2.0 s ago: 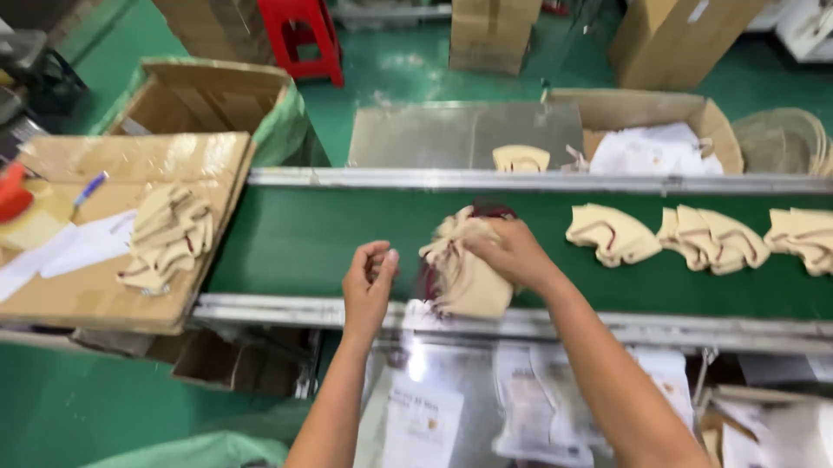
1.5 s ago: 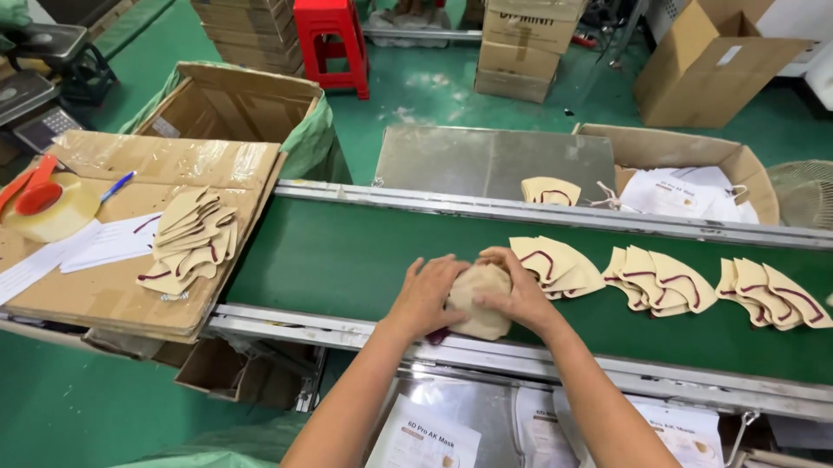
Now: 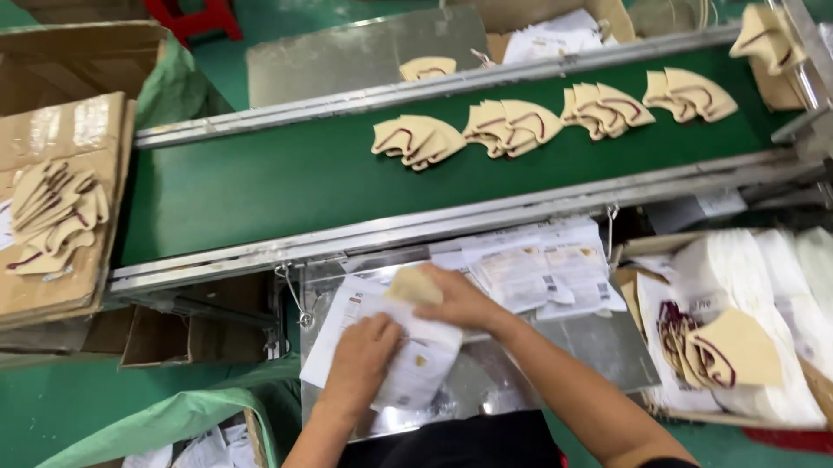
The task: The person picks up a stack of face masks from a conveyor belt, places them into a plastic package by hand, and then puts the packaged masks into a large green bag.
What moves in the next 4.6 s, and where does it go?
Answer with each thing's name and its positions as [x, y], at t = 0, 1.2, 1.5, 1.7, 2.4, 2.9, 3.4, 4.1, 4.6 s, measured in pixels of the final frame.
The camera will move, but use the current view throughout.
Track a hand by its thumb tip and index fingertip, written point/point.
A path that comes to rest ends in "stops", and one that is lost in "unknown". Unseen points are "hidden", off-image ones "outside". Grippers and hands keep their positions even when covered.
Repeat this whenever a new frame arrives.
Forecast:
stack of beige face masks: [414, 286] [419, 284] [417, 292] [442, 306] hidden hidden hidden hidden hidden
stack of beige face masks: [513, 127] [513, 127] [513, 127] [513, 127] [513, 127] [513, 127] [513, 127] [513, 127] [306, 148]
white plastic mask package: [414, 358] [354, 318] [419, 340] [432, 347] [413, 334] [403, 338] [568, 281] hidden hidden
left hand: [394, 347]/[396, 333] [416, 337]/[419, 323] [423, 327]/[395, 291] [439, 330]/[423, 299] [404, 313]/[401, 313] [375, 299]/[375, 308] [494, 302]/[478, 277] [249, 185]/[244, 189] [278, 171]/[256, 181]
right hand: [413, 317]/[405, 281] [440, 309]/[403, 274] [451, 311]/[430, 293] [464, 332]/[452, 318] [420, 319]/[418, 288] [477, 353]/[483, 358] [589, 315]/[560, 270] [493, 124]/[506, 117] [329, 193]/[344, 139]

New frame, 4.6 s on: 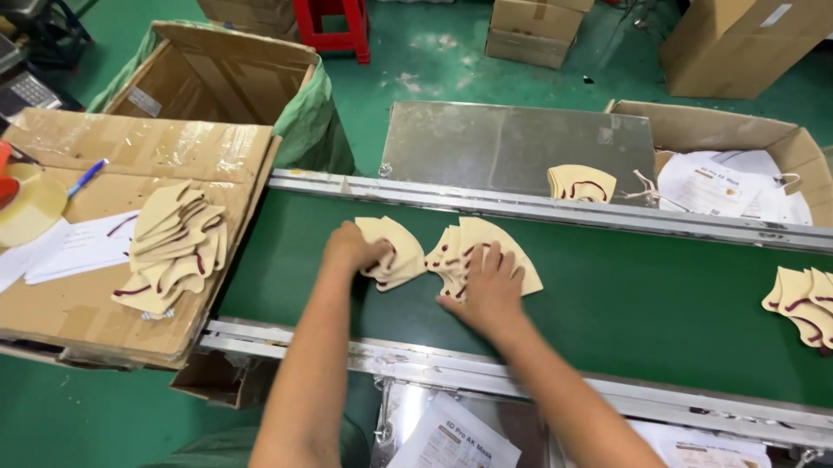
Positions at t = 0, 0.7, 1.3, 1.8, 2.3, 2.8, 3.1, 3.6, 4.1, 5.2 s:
stack of beige face masks: [449, 256] [516, 309] [628, 343] [639, 330] [588, 315] [530, 313] [584, 305] [568, 368] [543, 337] outside
white plastic mask package: [453, 439] [453, 439] [453, 439] [453, 439] [453, 439] [453, 439] [453, 439] [453, 439] [453, 439] outside
left hand: [389, 245]/[360, 244] [486, 299]/[486, 278] [551, 355]/[550, 285] [546, 344]/[554, 269] [505, 345]/[516, 262] [476, 315]/[483, 250] [455, 290]/[423, 243] [542, 360]/[537, 284] [506, 332]/[515, 286] outside
right hand: [443, 293]/[481, 244] [515, 348]/[526, 292] [537, 325]/[549, 281] [542, 330]/[560, 274] [516, 324]/[544, 264] [487, 306]/[494, 279] [540, 279]/[550, 271] [533, 328]/[545, 301] [509, 337]/[528, 282] outside/[529, 426]

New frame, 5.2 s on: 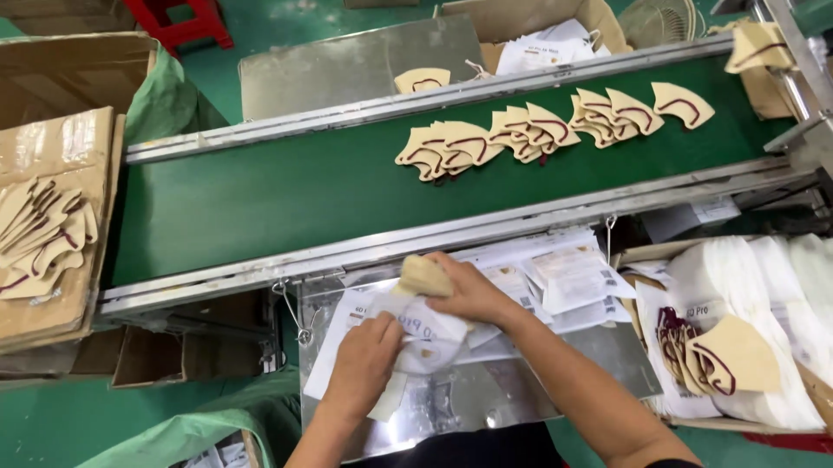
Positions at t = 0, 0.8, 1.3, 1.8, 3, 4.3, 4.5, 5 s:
stack of beige face masks: [424, 277] [417, 271] [424, 283] [444, 312] hidden hidden hidden hidden
white plastic mask package: hidden hidden hidden hidden hidden [357, 312] outside hidden
white plastic mask package: [419, 331] [396, 327] [397, 336] [415, 351] [423, 355] [323, 345] outside hidden
pile of filled white mask packages: [547, 289] [547, 289] [547, 289] [547, 289] [547, 289] [362, 314] outside hidden
left hand: [403, 346]/[399, 335] [437, 338]/[440, 325] [415, 321]/[360, 281] [427, 347]/[403, 323] [415, 322]/[412, 318] [317, 399]/[281, 367] outside [168, 462]/[152, 462]
right hand: [424, 311]/[414, 272] [421, 289]/[414, 260] [459, 306]/[427, 270] [472, 334]/[448, 321] [433, 341]/[433, 330] unknown

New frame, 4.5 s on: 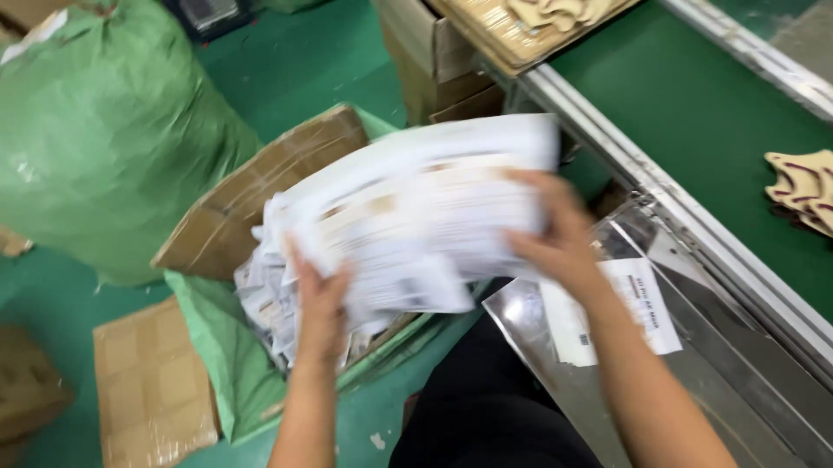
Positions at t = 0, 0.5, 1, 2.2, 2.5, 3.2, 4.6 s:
stack of beige face masks: [803, 189] [803, 189] outside [832, 168] outside outside [830, 383]
left hand: [362, 264]/[306, 232] [426, 200]/[419, 189] [703, 111]/[656, 81] [750, 191]/[765, 161] [795, 266]/outside [785, 272]/outside [731, 335]/[777, 276]
right hand: [516, 242]/[526, 182] [656, 307]/[672, 289] outside [759, 225]/outside [802, 252]/outside [805, 239]/outside [784, 339]/[805, 352]

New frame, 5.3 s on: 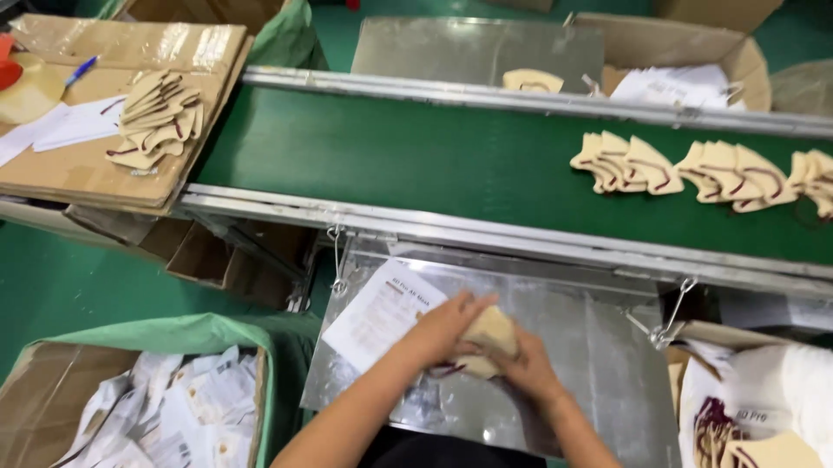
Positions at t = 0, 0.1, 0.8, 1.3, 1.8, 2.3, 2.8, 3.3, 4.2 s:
stack of beige face masks: [484, 341] [491, 330] [502, 303] [556, 336] [488, 270] [497, 278] [486, 277] [509, 314] hidden
white plastic mask package: [384, 316] [384, 316] [465, 373] [448, 330] [481, 336] [465, 345] [466, 330] [489, 358] [478, 348]
left hand: [473, 348]/[486, 296] [450, 320]/[453, 279] [466, 344]/[465, 333] [473, 320]/[474, 312] [481, 323]/[485, 315] [491, 330]/[495, 321] [479, 318]/[461, 272] [505, 335]/[489, 304] [475, 307]/[473, 303]
right hand: [484, 352]/[491, 316] [502, 335]/[507, 308] [488, 334]/[493, 283] [559, 321]/[554, 282] [501, 275]/[489, 243] [510, 302]/[489, 261] [509, 316]/[493, 287] [525, 339]/[514, 329] [478, 317]/[476, 305]

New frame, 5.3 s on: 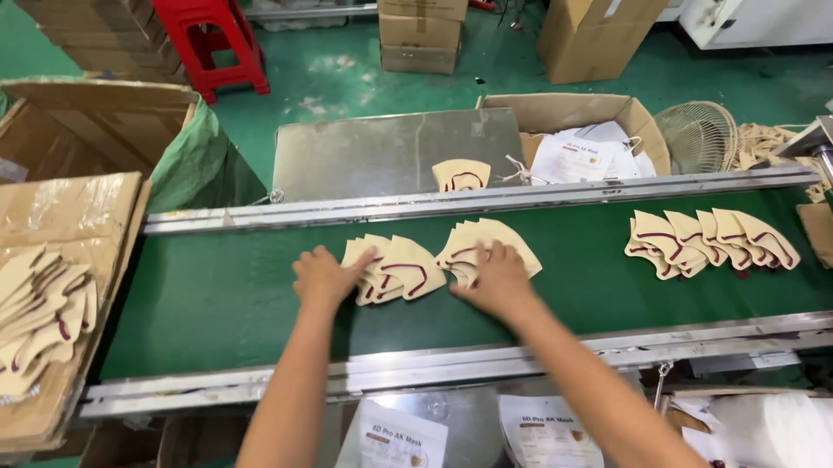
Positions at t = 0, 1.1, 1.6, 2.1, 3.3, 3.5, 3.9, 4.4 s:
stack of beige face masks: [440, 263] [433, 292] [468, 276] [449, 291] [460, 298] [449, 298] [464, 336] [533, 441]
white plastic mask package: [394, 438] [394, 438] [394, 438] [394, 438] [394, 438] [394, 438] [394, 438] outside
left hand: [376, 260]/[323, 257] [409, 289]/[401, 278] [454, 270]/[447, 260] [455, 326]/[443, 256] [466, 322]/[464, 263] [453, 316]/[458, 264] [381, 404]/[371, 400] outside/[431, 459]
right hand: [470, 270]/[489, 239] [605, 249]/[608, 239] [467, 327]/[475, 282] [437, 328]/[449, 236] [461, 318]/[464, 265] [447, 326]/[459, 275] [481, 319]/[488, 283] [510, 410]/[513, 367]

